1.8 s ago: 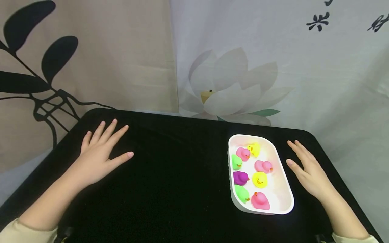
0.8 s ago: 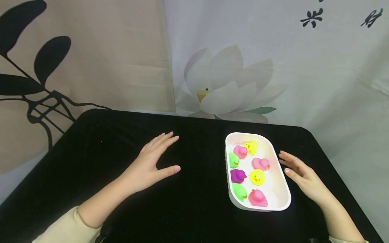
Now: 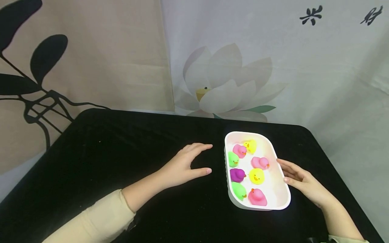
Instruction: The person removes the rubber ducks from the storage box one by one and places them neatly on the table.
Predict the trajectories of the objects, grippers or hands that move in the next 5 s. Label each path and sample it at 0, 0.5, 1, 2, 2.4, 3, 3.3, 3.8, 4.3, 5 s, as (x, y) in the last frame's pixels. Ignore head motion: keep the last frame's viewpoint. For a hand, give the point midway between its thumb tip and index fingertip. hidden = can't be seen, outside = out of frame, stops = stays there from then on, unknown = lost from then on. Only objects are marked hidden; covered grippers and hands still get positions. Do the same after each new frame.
green rubber duck: (233, 159) (233, 159) (233, 159) (233, 159) (234, 159) (235, 161) (236, 160) (237, 153) (233, 148) (220, 142)
left hand: (208, 157) (221, 156) (229, 153) (233, 157) (234, 157) (235, 159) (236, 158) (237, 150) (232, 145) (217, 139)
right hand: (276, 169) (276, 172) (277, 172) (272, 162) (271, 159) stops

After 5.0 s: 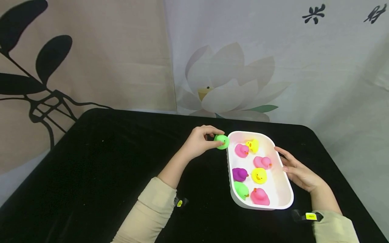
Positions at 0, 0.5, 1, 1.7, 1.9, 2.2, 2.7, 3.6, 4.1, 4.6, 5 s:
green rubber duck: (222, 142) (211, 142) (209, 146) (209, 151) stops
left hand: (219, 138) (209, 138) (206, 143) (208, 149) (208, 149) (208, 149) (214, 144) (245, 174) (247, 188) (246, 191) (244, 191)

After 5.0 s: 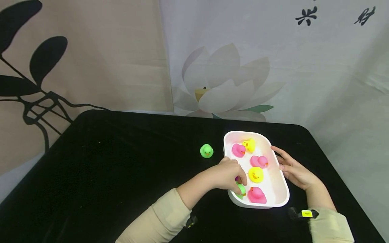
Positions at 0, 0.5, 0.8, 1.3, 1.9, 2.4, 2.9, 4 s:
green rubber duck: (241, 190) (241, 191) (242, 188) (244, 183) (240, 167) (226, 152) (214, 147) (198, 144)
left hand: (241, 190) (242, 188) (244, 186) (246, 182) (240, 167) (226, 153) (213, 146) (195, 143)

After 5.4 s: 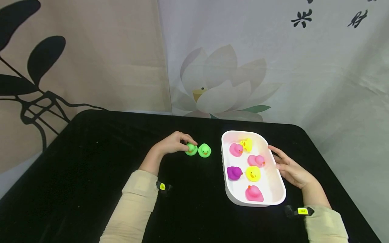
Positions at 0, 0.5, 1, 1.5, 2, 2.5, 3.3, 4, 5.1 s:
pink rubber duck: (254, 194) (254, 194) (254, 194) (254, 194) (254, 194) (254, 194) (254, 194) (254, 194) (257, 184)
left hand: (189, 147) (190, 143) (203, 138) (224, 150) (242, 170) (249, 184) (252, 189) (252, 192) (255, 180)

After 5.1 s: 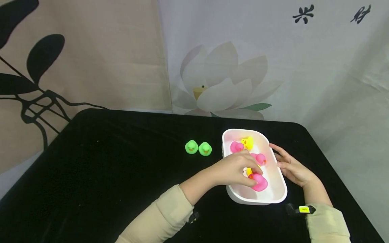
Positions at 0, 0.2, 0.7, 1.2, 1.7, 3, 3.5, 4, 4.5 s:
pink rubber duck: (258, 182) (255, 177) (243, 165) (224, 153) (206, 141) (180, 136) (177, 139) (177, 142) (178, 145)
left hand: (256, 179) (252, 174) (240, 162) (221, 150) (202, 140) (176, 133) (174, 136) (174, 139) (174, 142)

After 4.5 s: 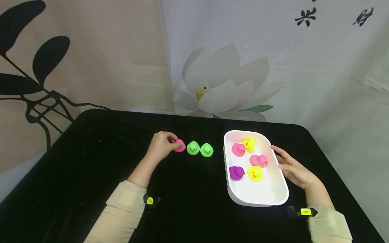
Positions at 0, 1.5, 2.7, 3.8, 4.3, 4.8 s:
left hand: (176, 142) (183, 140) (232, 163) (254, 172) stops

